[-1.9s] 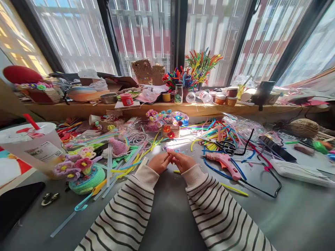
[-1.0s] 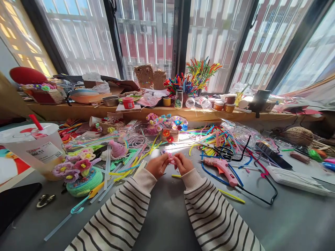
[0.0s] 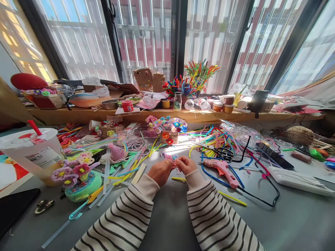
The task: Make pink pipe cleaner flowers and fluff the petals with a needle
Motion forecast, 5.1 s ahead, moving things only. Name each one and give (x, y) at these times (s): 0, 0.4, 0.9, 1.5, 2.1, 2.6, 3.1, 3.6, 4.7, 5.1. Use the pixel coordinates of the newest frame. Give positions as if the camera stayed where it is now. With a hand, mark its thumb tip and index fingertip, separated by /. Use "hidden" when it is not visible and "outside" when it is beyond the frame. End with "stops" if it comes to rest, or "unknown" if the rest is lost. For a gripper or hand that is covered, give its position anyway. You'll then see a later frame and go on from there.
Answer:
folded pink pipe cleaner piece: (173, 161) (171, 161) (170, 162) (170, 162) (171, 160) (172, 163) (171, 169) (170, 173) (175, 164) (175, 163)
left hand: (174, 168)/(172, 168) (169, 164)/(170, 165) (170, 161)/(169, 166) (168, 161)/(170, 159) (170, 159)/(170, 162) (171, 164)/(168, 168) (172, 165)/(167, 173) (172, 169)/(164, 177) (170, 166)/(176, 164) (170, 168)/(176, 165)
right hand: (175, 159)/(178, 165) (177, 158)/(174, 165) (174, 162)/(171, 167) (171, 162)/(168, 165) (174, 161)/(169, 164) (174, 162)/(171, 171) (170, 170)/(172, 172) (169, 174)/(172, 173) (175, 165)/(175, 166) (175, 165)/(175, 165)

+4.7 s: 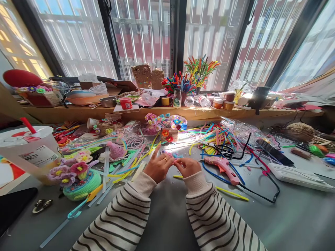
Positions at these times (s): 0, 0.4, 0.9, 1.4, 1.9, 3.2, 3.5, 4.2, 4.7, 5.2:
folded pink pipe cleaner piece: (174, 161) (175, 161) (175, 164) (173, 167) (169, 166) (174, 162) (175, 162) (174, 163) (172, 163) (169, 162)
left hand: (170, 164)/(176, 161) (170, 165)/(176, 162) (173, 165)/(172, 165) (171, 165)/(169, 172) (170, 165)/(166, 172) (172, 165)/(176, 162) (171, 163)/(175, 161) (169, 163)/(171, 164) (171, 164)/(169, 172) (170, 162)/(168, 169)
right hand: (175, 162)/(175, 163) (175, 162)/(175, 162) (172, 165)/(175, 162) (172, 169)/(173, 169) (170, 169)/(170, 169) (175, 163)/(175, 164) (175, 162)/(175, 163) (174, 164)/(173, 165) stops

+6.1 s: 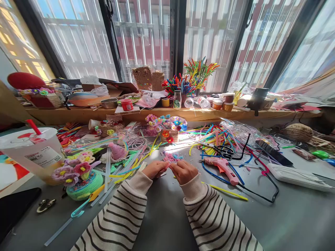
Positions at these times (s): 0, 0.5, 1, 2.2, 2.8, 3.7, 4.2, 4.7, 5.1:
folded pink pipe cleaner piece: (170, 162) (168, 164) (169, 163) (171, 164) (171, 164) (159, 159) (152, 150) (149, 150) (160, 160)
left hand: (171, 162)/(162, 171) (170, 162)/(161, 171) (170, 163)/(170, 162) (168, 165)/(168, 169) (168, 165)/(167, 169) (170, 164)/(175, 155) (153, 149)/(155, 149) (147, 147)/(148, 149) (164, 158)/(162, 164)
right hand: (171, 166)/(171, 168) (170, 167)/(168, 166) (173, 165)/(172, 165) (172, 165)/(173, 168) (172, 165)/(173, 168) (173, 164)/(168, 159) (172, 165)/(169, 163) (168, 168)/(167, 170) (173, 161)/(168, 168)

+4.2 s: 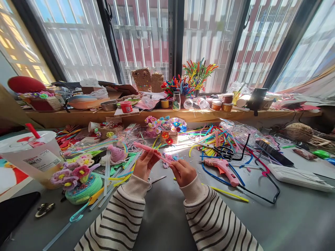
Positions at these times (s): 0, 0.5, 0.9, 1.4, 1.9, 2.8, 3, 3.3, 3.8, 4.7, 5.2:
folded pink pipe cleaner piece: (151, 151) (149, 152) (160, 161) (171, 173) (172, 164) (167, 159) (166, 159) (167, 161) (169, 168) (173, 164) (173, 163)
left hand: (153, 151)/(155, 150) (146, 149)/(148, 151) (164, 159)/(162, 165) (172, 174)/(170, 178) (171, 170)/(174, 162) (165, 159)/(167, 159) (169, 163)/(171, 162) (168, 163)/(171, 162) (172, 166)/(172, 169) (172, 166)/(173, 173) (173, 168)/(173, 168)
right hand: (172, 166)/(169, 165) (168, 170)/(167, 172) (173, 162)/(168, 169) (173, 163)/(173, 168) (178, 160)/(179, 165) (168, 167)/(170, 168) (170, 165)/(170, 167) (169, 165)/(171, 168) (176, 159)/(174, 160) (174, 162)/(174, 166) (173, 163)/(174, 167)

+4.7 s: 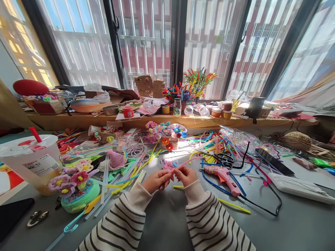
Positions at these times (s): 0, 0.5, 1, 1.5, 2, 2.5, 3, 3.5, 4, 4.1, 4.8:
folded pink pipe cleaner piece: (173, 171) (173, 170) (172, 172) (173, 172) (170, 173) (169, 176) (168, 177) (168, 177) (171, 172) (174, 170) (174, 169)
left hand: (172, 173)/(173, 181) (173, 175)/(173, 175) (173, 175)/(170, 178) (172, 175)/(170, 178) (171, 177)/(168, 179) (170, 177)/(168, 180) (170, 178)/(168, 180) (168, 181)/(168, 182) (171, 174)/(169, 178) (173, 173)/(171, 177) (172, 170)/(172, 179)
right hand: (174, 169)/(174, 173) (173, 170)/(174, 174) (173, 170)/(173, 176) (173, 172)/(173, 175) (171, 174)/(171, 176) (171, 175)/(171, 177) (171, 177)/(171, 177) (169, 180)/(171, 180) (172, 174)/(172, 176) (174, 170)/(172, 173) (175, 167)/(174, 167)

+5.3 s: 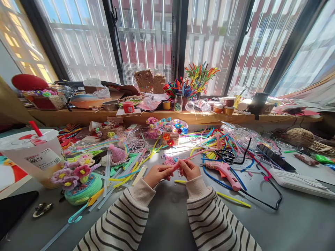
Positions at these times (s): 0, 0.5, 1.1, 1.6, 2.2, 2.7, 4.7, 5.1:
folded pink pipe cleaner piece: (176, 166) (178, 168) (181, 168) (177, 165) (175, 168) (175, 168) (148, 171) (144, 162)
left hand: (174, 170)/(176, 172) (176, 177)/(178, 178) (177, 177)/(177, 181) (173, 166)/(176, 167) (173, 170)/(176, 172) (176, 174)/(178, 180) (141, 178)/(141, 183) (139, 168)/(140, 168)
right hand: (179, 160)/(178, 165) (181, 159)/(180, 166) (189, 156)/(184, 163) (195, 154)/(192, 155) (175, 165)/(173, 165) (174, 165)/(173, 172) (169, 169)/(167, 176) (186, 173)/(178, 184)

